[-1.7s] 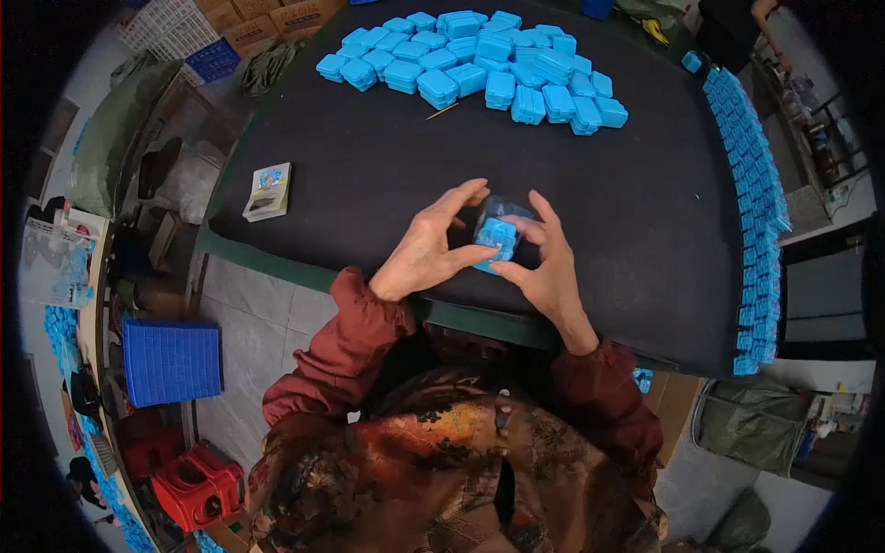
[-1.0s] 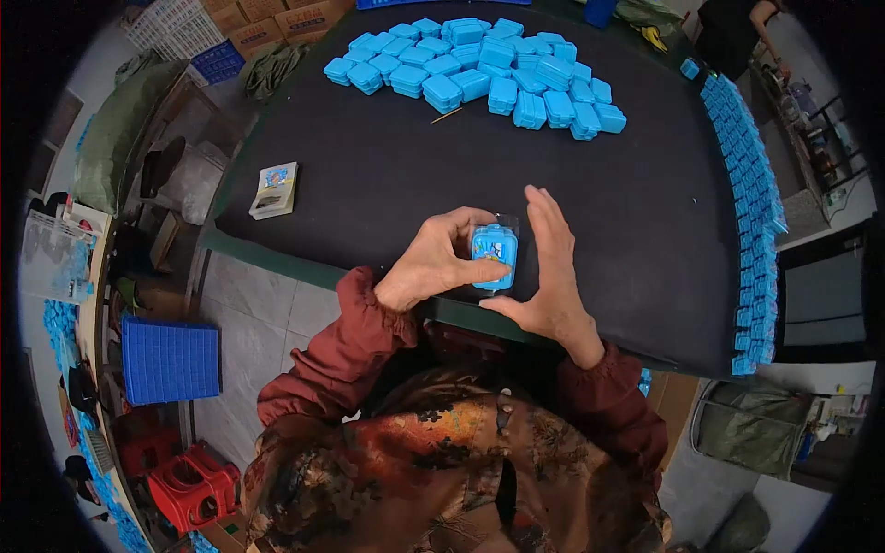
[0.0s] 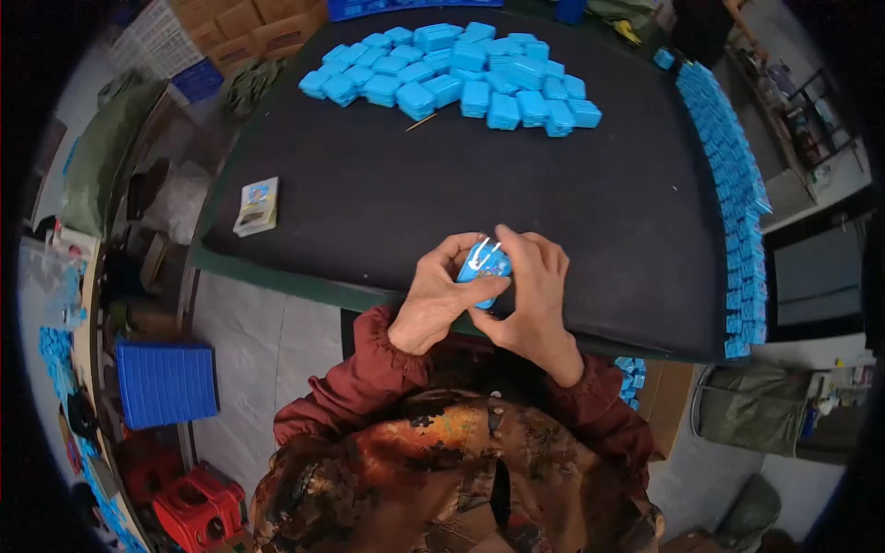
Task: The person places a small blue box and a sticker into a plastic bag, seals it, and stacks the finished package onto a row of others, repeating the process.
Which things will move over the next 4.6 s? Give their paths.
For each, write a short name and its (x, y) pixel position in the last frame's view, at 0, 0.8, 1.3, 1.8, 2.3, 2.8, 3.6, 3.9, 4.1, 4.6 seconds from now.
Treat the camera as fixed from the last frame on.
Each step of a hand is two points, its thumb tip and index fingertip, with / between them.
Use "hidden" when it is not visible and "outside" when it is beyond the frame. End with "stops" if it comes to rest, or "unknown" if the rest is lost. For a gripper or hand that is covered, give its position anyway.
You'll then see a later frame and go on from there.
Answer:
blue box in clear sticker bag: (484, 268) (780, 226) (766, 215) (766, 198) (766, 198) hidden hidden hidden hidden hidden
left hand: (502, 282)/(490, 242) (504, 271)/(498, 233) (509, 262)/(504, 230) (503, 264)/(503, 238) (500, 258)/(502, 238) (504, 258)/(505, 239) (504, 259)/(504, 238) (504, 261)/(506, 241) (506, 268)/(509, 240) (260, 205)/(235, 202)
right hand: (481, 300)/(495, 235) (766, 222)/(793, 227) (754, 218)/(780, 224) (746, 200)/(784, 204) (747, 201)/(773, 203) (771, 191)/(803, 189) (727, 345)/(757, 351) (723, 343)/(753, 349) (735, 347)/(769, 361) (521, 284)/(509, 265)

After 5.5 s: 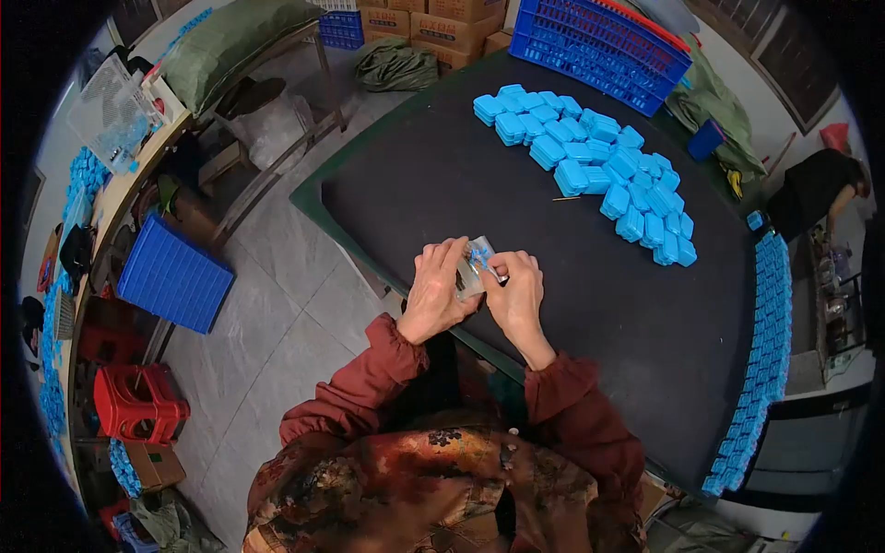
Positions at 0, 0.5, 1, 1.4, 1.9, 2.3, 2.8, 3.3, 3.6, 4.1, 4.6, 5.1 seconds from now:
thick stack of printed bags: (473, 267) (481, 264) (483, 264) (471, 282) (379, 193) (373, 197) stops
thin stack of printed bags: hidden hidden hidden (505, 266) (573, 355) stops
clear bag with sticker: hidden hidden hidden hidden hidden (604, 342) (619, 334) (620, 346) (612, 368) (621, 351) (670, 350) (677, 357)
left hand: (472, 296)/(465, 239) (487, 287)/(468, 234) (489, 295)/(474, 238) (486, 304)/(474, 249) (429, 220)/(403, 186) (554, 368)/(565, 349) (612, 343)/(611, 343) (606, 336)/(603, 355) (596, 348)/(594, 350) (626, 324)/(622, 321) (626, 211)/(616, 194) (637, 212)/(621, 203)
right hand: (482, 275)/(490, 268) (487, 268)/(495, 273) (490, 271)/(504, 278) (519, 269)/(529, 281) (590, 357)/(603, 362) (621, 346)/(622, 351) (633, 345)/(630, 338) (641, 351)/(633, 358) (638, 380)/(631, 385) (633, 376)/(634, 377) (681, 371)/(672, 370) (690, 376)/(684, 377)

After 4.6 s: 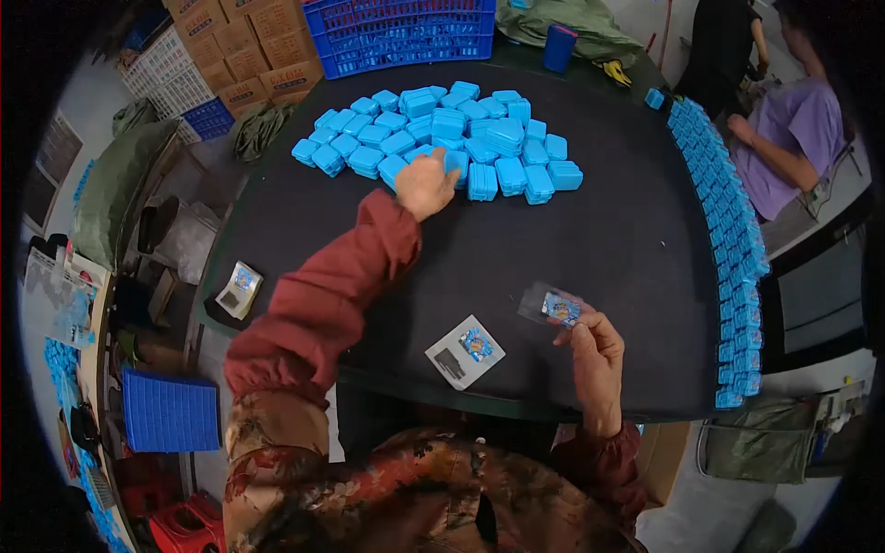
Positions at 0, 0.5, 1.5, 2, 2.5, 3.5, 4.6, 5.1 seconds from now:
clear bag with sticker: (555, 307) (574, 308) (504, 332) (505, 335) (486, 338) (552, 289) (614, 344) (767, 294)
small blue box: (455, 167) (458, 182) (442, 331) (455, 334) (462, 340) (549, 287) (610, 341) (766, 293)
left hand: (461, 174)/(445, 163) (455, 174)/(446, 172) (427, 353)/(441, 312) (434, 350)/(449, 313) (450, 366)/(460, 316) (537, 301)/(544, 252) (605, 341)/(597, 312) (553, 305)/(550, 281)
right hand: (580, 325)/(569, 328) (602, 322)/(593, 326) (538, 349)/(529, 350) (531, 346)/(525, 347) (513, 355)/(518, 330) (537, 307)/(580, 262) (591, 359)/(650, 316) (754, 286)/(788, 299)

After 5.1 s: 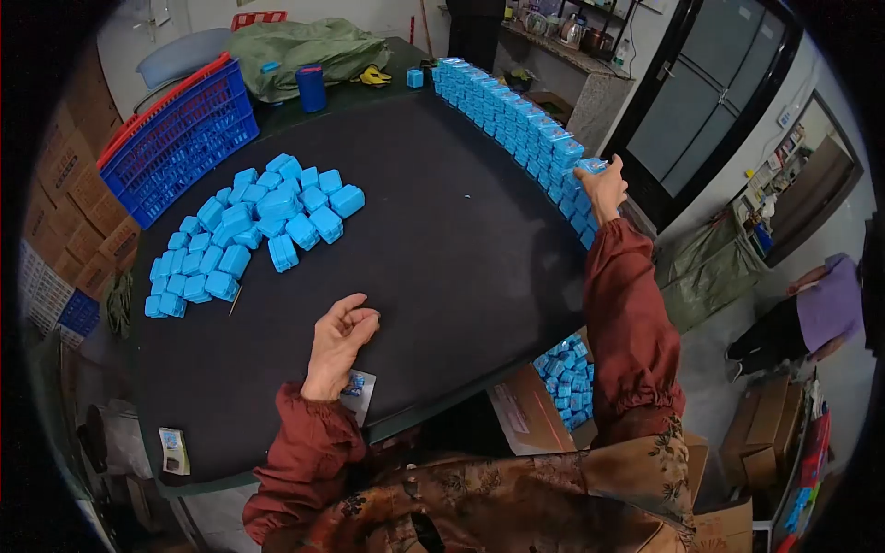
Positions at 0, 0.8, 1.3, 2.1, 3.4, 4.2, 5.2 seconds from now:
clear bag with sticker: hidden hidden (350, 384) (373, 357) (323, 375) (335, 390) (382, 319)
small blue box: (282, 253) (282, 253) (282, 253) (282, 253) (282, 253) (282, 253) (301, 284)
left hand: (372, 315)/(365, 297) (341, 391)/(325, 379) (332, 392)/(326, 390) (324, 376)/(312, 350) (306, 388)/(308, 382) (338, 388)/(343, 378) (296, 302)/(291, 275)
right hand: (573, 170)/(617, 157) (496, 192)/(513, 153) (353, 388)/(360, 374) (372, 352)/(379, 351) (350, 373)/(350, 381) (359, 397)/(361, 401) (409, 311)/(393, 317)

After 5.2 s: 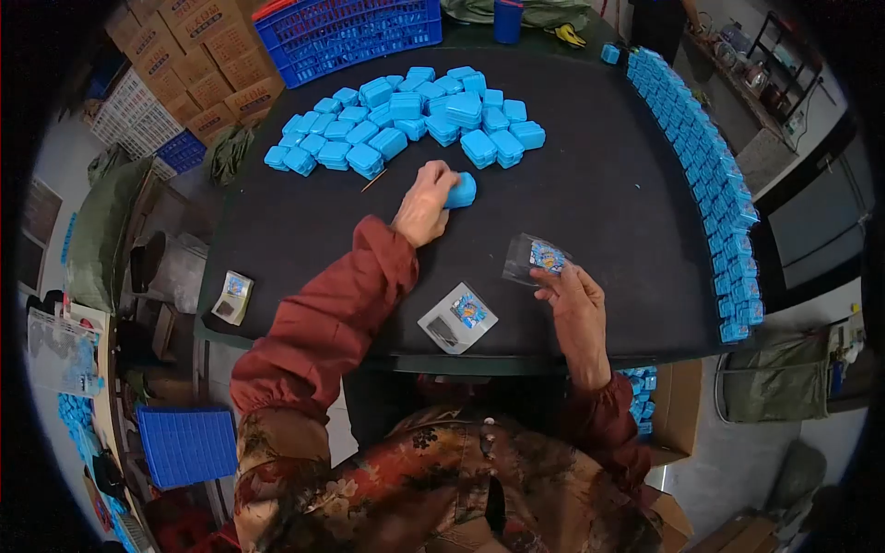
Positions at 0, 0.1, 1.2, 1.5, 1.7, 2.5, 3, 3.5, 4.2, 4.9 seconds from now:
clear bag with sticker: (538, 260) (536, 260) (534, 266) (529, 279) (529, 275) (519, 243) (515, 249) (568, 282) (752, 228) hidden
small blue box: (459, 191) (458, 195) (479, 266) (488, 281) (497, 282) (518, 244) (515, 253) (573, 286) (753, 228) hidden
left hand: (445, 206)/(453, 179) (448, 215)/(456, 190) (479, 286)/(473, 261) (485, 298)/(493, 269) (493, 302)/(514, 261) (513, 274)/(518, 221) (517, 268)/(515, 251) (551, 299)/(543, 270) (495, 279)/(497, 258) (446, 323)/(443, 294)
right hand: (568, 265)/(549, 264) (567, 265)/(548, 263) (563, 274)/(542, 271) (557, 283)/(534, 291) (546, 284)/(528, 285) (512, 271)/(530, 234) (508, 285)/(551, 223) (562, 305)/(606, 243) (740, 228)/(774, 228) (479, 319)/(498, 298)

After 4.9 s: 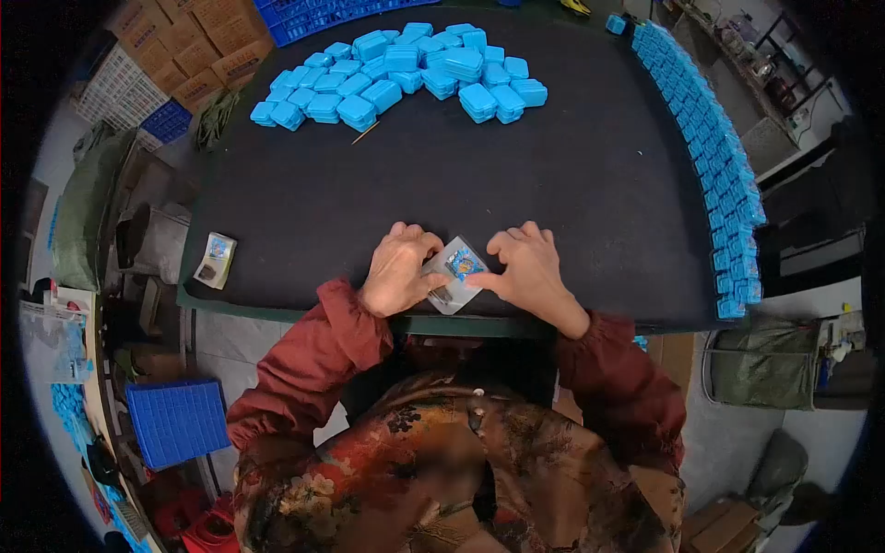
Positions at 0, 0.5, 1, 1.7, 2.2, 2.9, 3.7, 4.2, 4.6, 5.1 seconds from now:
clear bag with sticker: hidden (463, 267) (474, 237) (440, 221) (456, 234) (448, 250) (471, 238) (528, 219) (538, 230) (493, 220)
small blue box: (357, 113) (357, 113) (357, 113) (357, 113) (357, 113) (357, 113) (357, 113) (357, 112) (348, 127) (425, 207)
left hand: (440, 281)/(437, 250) (452, 299)/(437, 240) (464, 245)/(468, 250) (428, 220)/(420, 244) (432, 237)/(437, 251) (449, 240)/(452, 233) (424, 208)/(439, 208) (348, 130)/(375, 108) (333, 135)/(364, 114) (431, 238)/(422, 177)
right hand: (475, 276)/(496, 255) (478, 263)/(489, 262) (486, 238)/(490, 222) (498, 213)/(498, 222) (488, 226)/(481, 225) (483, 254)/(482, 246) (487, 254)/(479, 256) (555, 226)/(542, 236) (571, 239)/(560, 245) (528, 233)/(516, 241)

